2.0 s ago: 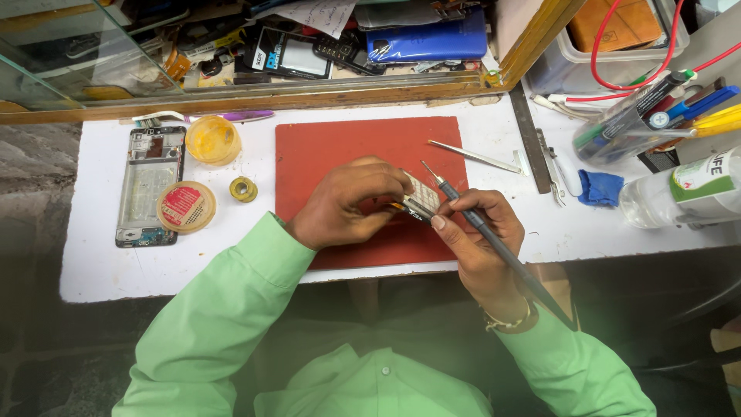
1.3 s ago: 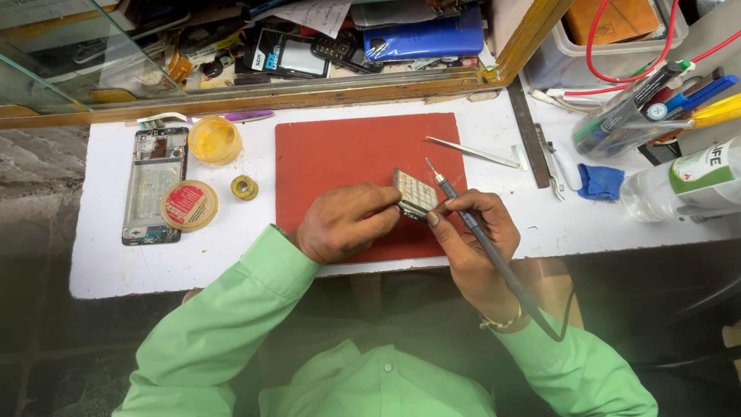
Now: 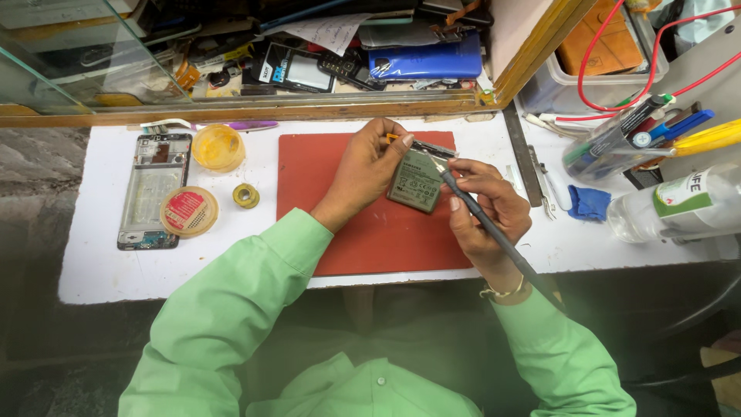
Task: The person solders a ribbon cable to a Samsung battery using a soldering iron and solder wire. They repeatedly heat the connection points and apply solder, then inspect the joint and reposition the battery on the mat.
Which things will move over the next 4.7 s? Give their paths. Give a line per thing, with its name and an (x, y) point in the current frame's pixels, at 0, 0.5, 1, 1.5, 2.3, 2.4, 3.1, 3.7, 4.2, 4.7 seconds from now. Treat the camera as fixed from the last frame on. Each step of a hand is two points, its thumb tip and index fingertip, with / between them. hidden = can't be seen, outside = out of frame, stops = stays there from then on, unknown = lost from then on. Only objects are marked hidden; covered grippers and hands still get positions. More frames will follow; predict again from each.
Samsung battery with ribbon cable: (418, 178) (408, 194) (409, 197) stops
dark-handled soldering iron: (486, 224) (471, 222) (471, 226) stops
left hand: (409, 138)/(407, 140) (401, 142)/(403, 147) (408, 148)/(404, 156) stops
right hand: (455, 196)/(463, 180) (445, 198)/(451, 186) (444, 200)/(449, 192) stops

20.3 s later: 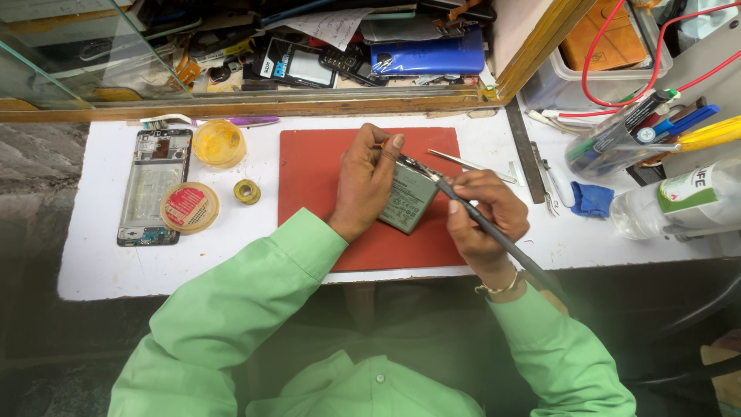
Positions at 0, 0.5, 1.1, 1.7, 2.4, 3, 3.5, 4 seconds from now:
Samsung battery with ribbon cable: (406, 196) (381, 205) (388, 211) stops
dark-handled soldering iron: (486, 226) (508, 246) (522, 250) (547, 255) (538, 260) (494, 259) (483, 255) (482, 254)
silver metal tweezers: (472, 166) (472, 166) (472, 166) (495, 174) (412, 144) (403, 139) stops
left hand: (399, 138)/(392, 151) (418, 160)/(396, 169) (409, 163)/(398, 164) (472, 170)/(478, 160) (415, 155)/(411, 149) (409, 148)/(403, 138) stops
right hand: (456, 197)/(461, 188) (479, 226)/(487, 217) (501, 226)/(510, 220) (540, 234)/(549, 222) (529, 241)/(536, 227) (465, 239)/(463, 226) (446, 234)/(448, 221) (445, 234)/(445, 220)

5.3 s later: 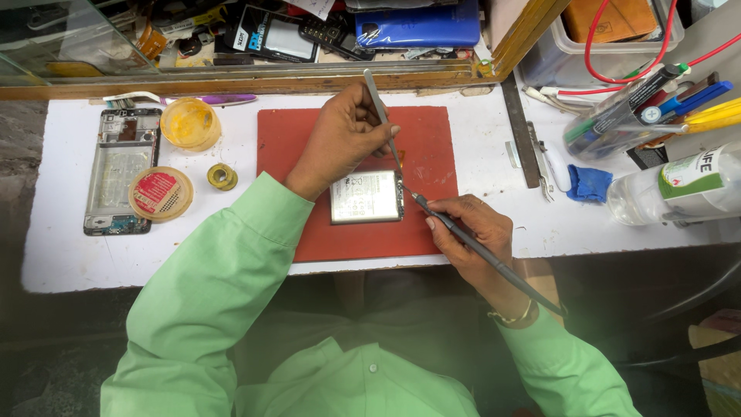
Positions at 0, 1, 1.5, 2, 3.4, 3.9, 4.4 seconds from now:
dark-handled soldering iron: (470, 242) (473, 242) (473, 238) (473, 237) (503, 199) (476, 279) (510, 257)
silver metal tweezers: (382, 117) (363, 120) (360, 113) stops
left hand: (393, 124)/(381, 114) (382, 121)/(364, 96) (403, 156)/(397, 153) (402, 155)/(395, 152) (224, 191)/(220, 164) (230, 201)/(211, 165) (233, 200)/(212, 163)
right hand: (430, 219)/(432, 203) (434, 217)/(434, 202) (435, 216)/(435, 202) (434, 215)/(434, 201) (487, 182)/(473, 178) (462, 254)/(461, 233) (524, 248)/(496, 254)

